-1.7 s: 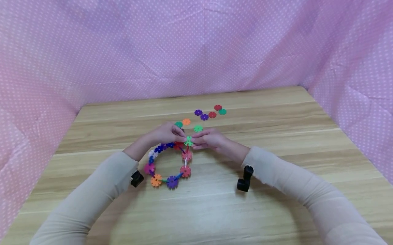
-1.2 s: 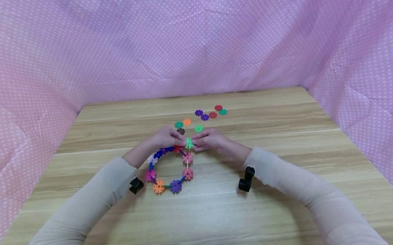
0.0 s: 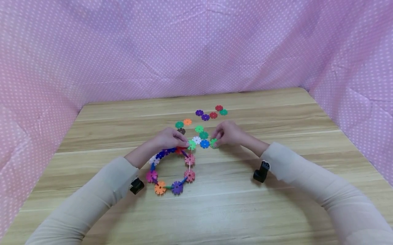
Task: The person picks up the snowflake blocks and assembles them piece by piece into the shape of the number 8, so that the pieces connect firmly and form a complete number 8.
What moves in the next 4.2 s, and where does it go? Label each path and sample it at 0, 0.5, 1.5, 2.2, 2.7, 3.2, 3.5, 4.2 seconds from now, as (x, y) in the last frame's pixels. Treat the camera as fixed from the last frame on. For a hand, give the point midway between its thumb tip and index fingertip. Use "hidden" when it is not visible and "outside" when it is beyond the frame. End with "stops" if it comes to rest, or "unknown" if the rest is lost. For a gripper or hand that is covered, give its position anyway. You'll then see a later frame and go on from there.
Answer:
light green snowflake block: (213, 142) (201, 140) (195, 144) (189, 138) stops
blue snowflake block: (204, 144) (204, 144) (204, 144) (204, 144) (206, 146) (206, 147) (202, 140) (197, 133)
right hand: (212, 143) (201, 140) (195, 143) (195, 136) (203, 149) (204, 146) (200, 138) (194, 129)

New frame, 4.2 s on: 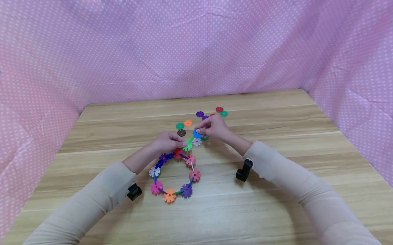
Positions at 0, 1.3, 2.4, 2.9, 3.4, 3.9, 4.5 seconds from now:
multicolored snowflake block ring assembly: (174, 174) (173, 175) (171, 174) (186, 173) (189, 180) (183, 183) (182, 184)
light green snowflake block: (191, 140) (191, 142) (191, 142) (190, 138) (189, 143) (186, 144) (184, 146)
blue snowflake block: (198, 133) (198, 135) (197, 138) (192, 131) (191, 137) (188, 138) (187, 140)
left hand: (183, 144) (184, 146) (182, 146) (185, 143) (179, 144) (182, 135) (183, 139)
right hand: (195, 130) (195, 133) (193, 135) (193, 129) (192, 136) (189, 136) (187, 138)

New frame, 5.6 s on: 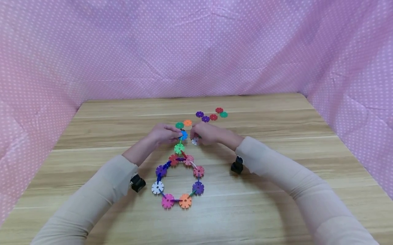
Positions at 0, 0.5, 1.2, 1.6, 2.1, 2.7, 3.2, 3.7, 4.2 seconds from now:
multicolored snowflake block ring assembly: (179, 179) (178, 178) (178, 179) (179, 180) (179, 180) (178, 179) (178, 180) (179, 180) (194, 182)
light green snowflake block: (181, 142) (179, 142) (179, 142) (180, 142) (181, 142) (179, 141) (179, 142) (181, 143) (189, 144)
white snowflake block: (195, 142) (197, 142) (192, 133) stops
right hand: (193, 141) (193, 144) (189, 132) stops

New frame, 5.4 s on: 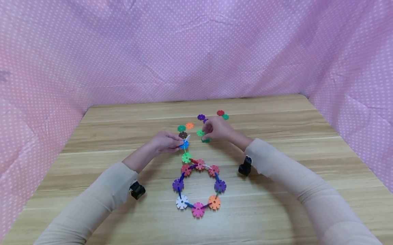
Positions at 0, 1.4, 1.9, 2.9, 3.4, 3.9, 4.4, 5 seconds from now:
light green snowflake block: (185, 151) (187, 148) (188, 149) (187, 147) (183, 150) (179, 153) stops
blue snowflake block: (184, 145) (186, 142) (187, 143) (186, 141) (182, 144) (178, 147) stops
white snowflake block: (187, 139) (189, 135) (190, 136) (189, 135) (184, 139) (180, 140) stops
teal green snowflake block: (206, 140) (198, 131) (197, 131) (195, 132) (189, 133) (185, 136) stops
left hand: (181, 143) (183, 140) (184, 140) (183, 139) (178, 142) (175, 137) (182, 135) (181, 136)
right hand: (201, 136) (197, 129) (195, 128) (193, 129) (189, 131) (186, 135) (185, 135) (192, 126)

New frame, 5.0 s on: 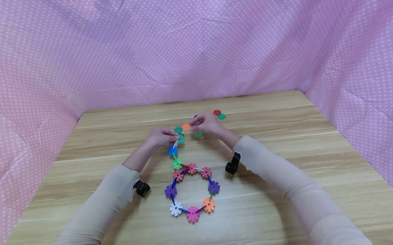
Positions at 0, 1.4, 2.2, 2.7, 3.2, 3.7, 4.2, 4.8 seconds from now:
light green snowflake block: (175, 157) (173, 158) (175, 158) (174, 162) (169, 165) stops
blue snowflake block: (173, 151) (172, 151) (172, 152) (171, 156) (165, 159) stops
white snowflake block: (176, 144) (174, 144) (175, 145) (172, 148) (166, 151) stops
teal green snowflake block: (181, 139) (179, 139) (179, 139) (176, 142) (170, 145) stops
light green snowflake block: (198, 134) (186, 134) (184, 136) (179, 138) (173, 140) stops
left hand: (177, 138) (175, 137) (175, 138) (172, 140) (166, 144) stops
right hand: (188, 128) (185, 136) (181, 137) (179, 137) (178, 136) (182, 141) (184, 141) (182, 139)

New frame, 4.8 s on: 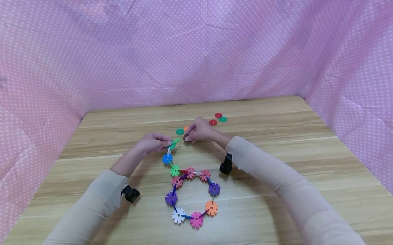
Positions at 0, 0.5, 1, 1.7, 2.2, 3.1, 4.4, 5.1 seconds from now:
blue snowflake block: (168, 159) (168, 159) (168, 159) (167, 163) (167, 162) (166, 163) (166, 165) (164, 166)
white snowflake block: (169, 151) (169, 151) (170, 151) (169, 155) (168, 154) (168, 155) (166, 157) (163, 158)
teal green snowflake block: (173, 146) (173, 145) (174, 145) (174, 149) (173, 149) (172, 151) (169, 150) (165, 151)
brown snowflake block: (187, 140) (185, 137) (185, 136) (183, 139) (183, 142) (181, 143) (179, 142) (177, 142)

